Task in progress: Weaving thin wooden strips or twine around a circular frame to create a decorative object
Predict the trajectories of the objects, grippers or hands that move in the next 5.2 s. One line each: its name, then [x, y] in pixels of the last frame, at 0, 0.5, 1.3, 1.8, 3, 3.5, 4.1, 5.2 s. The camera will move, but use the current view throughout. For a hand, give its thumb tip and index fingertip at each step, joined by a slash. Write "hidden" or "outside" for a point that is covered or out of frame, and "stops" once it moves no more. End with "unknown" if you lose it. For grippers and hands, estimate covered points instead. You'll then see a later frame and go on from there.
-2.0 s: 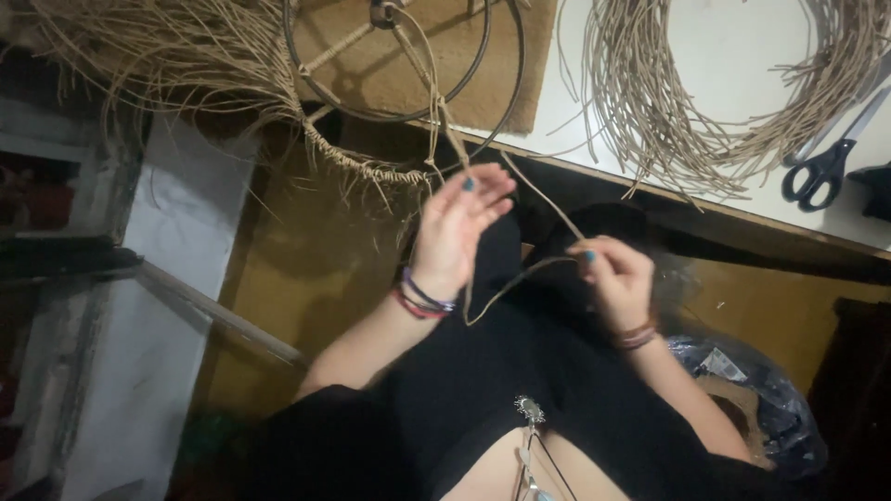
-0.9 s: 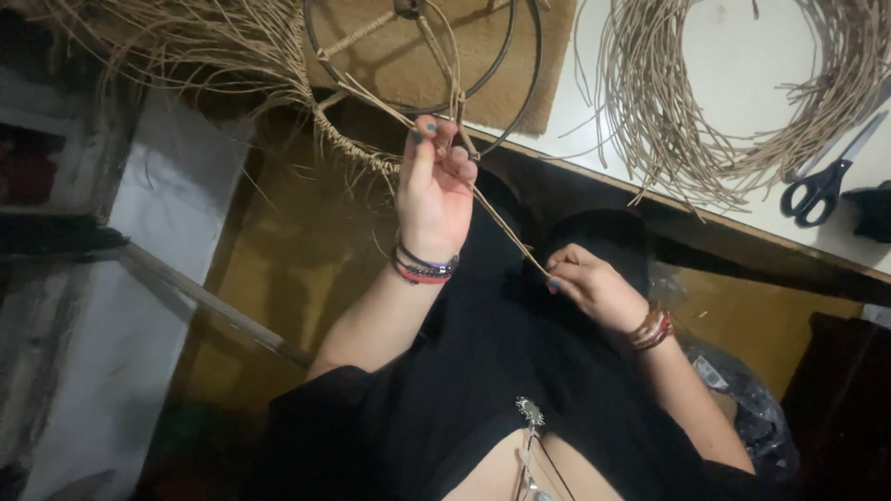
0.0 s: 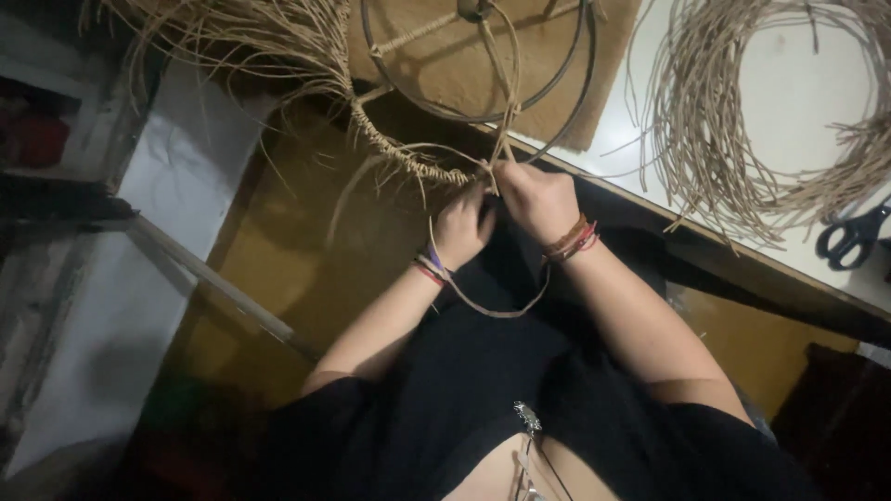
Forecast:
tan twine strand: [504, 315] [508, 255] [519, 210] [545, 268] [499, 182] [498, 195] [502, 257] [485, 271]
left hand: [498, 211]/[487, 182] [494, 232]/[495, 234] [504, 188]/[520, 156] [515, 211]/[528, 196] [397, 93]/[407, 129] [475, 222]/[467, 266] [485, 179]/[507, 185] [467, 191]/[477, 187]
right hand: [500, 177]/[493, 172] [525, 210]/[509, 198] [519, 214]/[518, 210] [521, 206]/[515, 219] [516, 200]/[526, 214] [505, 209]/[496, 221] [524, 186]/[520, 161] [502, 170]/[507, 168]

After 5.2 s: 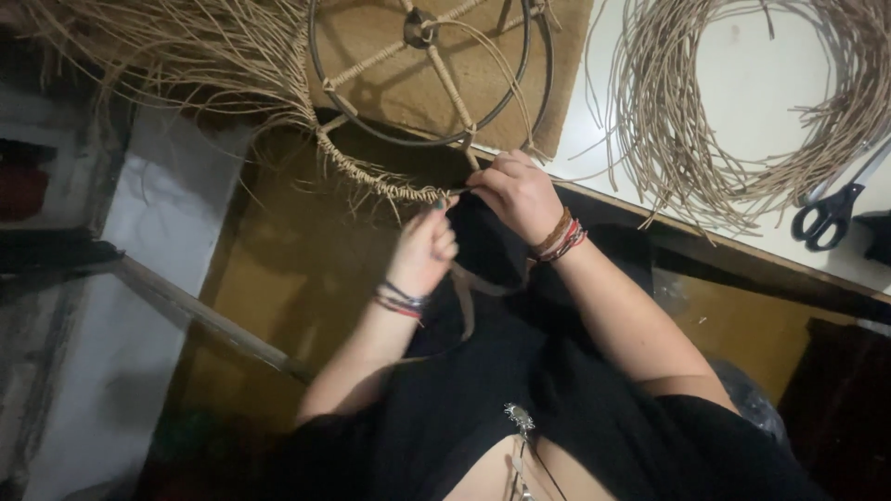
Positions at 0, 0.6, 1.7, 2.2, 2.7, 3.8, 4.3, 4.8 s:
tan twine strand: [464, 285] [436, 222] hidden hidden hidden hidden hidden hidden
tan twine strand: hidden hidden [654, 253] [598, 293] [592, 282] [530, 263] [500, 299] [475, 247]
left hand: [441, 207]/[450, 202] [541, 232]/[540, 236] [589, 111]/[608, 134] [558, 164]/[581, 156] [593, 238]/[620, 235] [421, 207]/[432, 217] [479, 228]/[477, 193] [472, 237]/[474, 229]
right hand: [469, 186]/[474, 184] [714, 61]/[689, 17] [764, 229]/[729, 213] [693, 272]/[679, 267] [597, 289]/[589, 283] [578, 297]/[574, 296] [507, 198]/[499, 180] [505, 216]/[493, 189]

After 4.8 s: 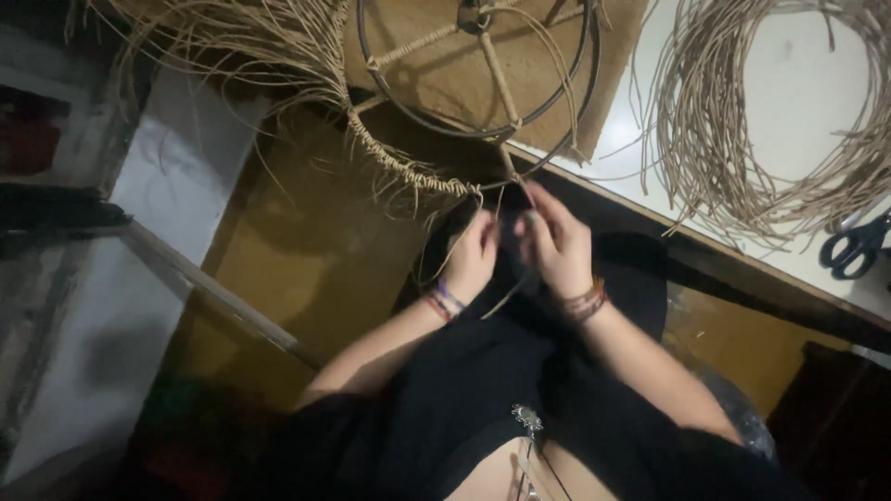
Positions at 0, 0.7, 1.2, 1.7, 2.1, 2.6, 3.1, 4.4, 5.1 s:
tan twine strand: [501, 244] [546, 211] [520, 237] [505, 207] [505, 193] [503, 214] [498, 257] [527, 233] hidden
left hand: [496, 233]/[498, 225] [529, 185]/[532, 190] [476, 252]/[495, 233] [432, 154]/[435, 196] [398, 116]/[407, 153] [428, 204]/[434, 235] [502, 227]/[500, 220] [639, 240]/[651, 236] [655, 225]/[690, 214]
right hand: [537, 216]/[528, 187] [547, 215]/[546, 200] [526, 215]/[517, 224] [506, 215]/[513, 224] [519, 216]/[528, 231] [511, 230]/[506, 244] [507, 258]/[496, 249] [761, 73]/[759, 54] outside

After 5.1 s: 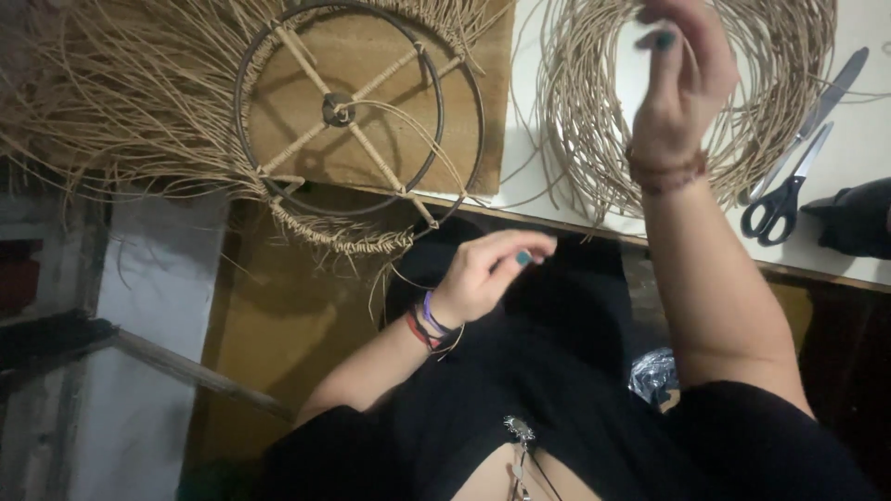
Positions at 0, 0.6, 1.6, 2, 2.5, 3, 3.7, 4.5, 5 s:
tan twine strand: hidden [563, 339] [542, 342] [532, 353] [492, 326] [487, 317] [417, 327] [433, 332] [422, 299]
left hand: [523, 259]/[547, 245] [455, 221]/[474, 248] [476, 294]/[509, 275] [483, 310]/[515, 304] [414, 250]/[430, 252] [384, 280]/[413, 300] [420, 268]/[414, 266] [435, 255]/[431, 251] [408, 279]/[421, 276]
right hand: [661, 29]/[652, 4] [658, 300]/[639, 288] [583, 359]/[571, 357] [568, 355]/[556, 355] [538, 357]/[530, 360] [546, 334]/[542, 335] [418, 240]/[419, 241] [418, 255]/[409, 229] [433, 304]/[432, 288]

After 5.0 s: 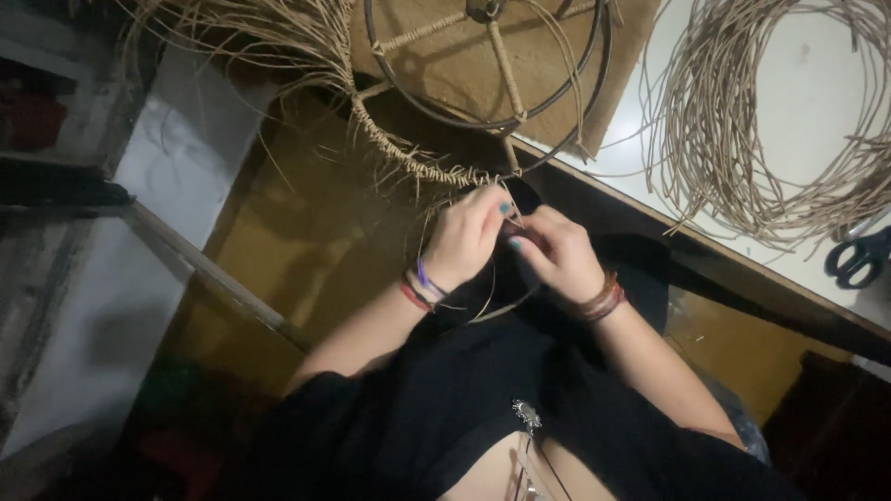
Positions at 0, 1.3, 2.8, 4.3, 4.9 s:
tan twine strand: [515, 230] [506, 194] [490, 268] stops
left hand: [498, 207]/[511, 207] [419, 115]/[428, 158] [497, 232]/[508, 237] [452, 186]/[471, 212] [401, 169]/[423, 191]
right hand: [513, 241]/[512, 226] [524, 208]/[529, 221] [729, 115]/[723, 92] [721, 341]/[690, 338] [687, 291]/[674, 297]

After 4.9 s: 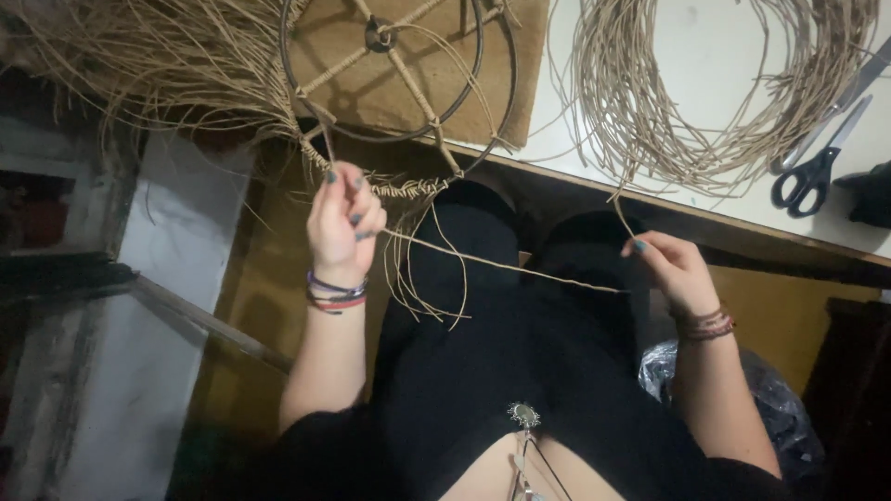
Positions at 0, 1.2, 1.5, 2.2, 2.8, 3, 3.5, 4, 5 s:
tan twine strand: [501, 266] [502, 230] [500, 241] [486, 307] [470, 276] [474, 274] [471, 258] [465, 197] [456, 209]
left hand: [331, 169]/[353, 184] [402, 156]/[418, 158] [394, 159]/[409, 167] [465, 224]/[455, 180] [470, 221]/[455, 188] [473, 224]/[460, 196] [461, 221]/[465, 218] [455, 181]/[458, 183] [446, 212]/[461, 199]
right hand: [637, 246]/[627, 255] [568, 272]/[555, 278] [549, 278]/[548, 281] [501, 209]/[486, 195] [446, 170]/[446, 170] [441, 161]/[440, 160] [460, 192]/[453, 165] [474, 196]/[470, 181] [465, 195]/[461, 203]

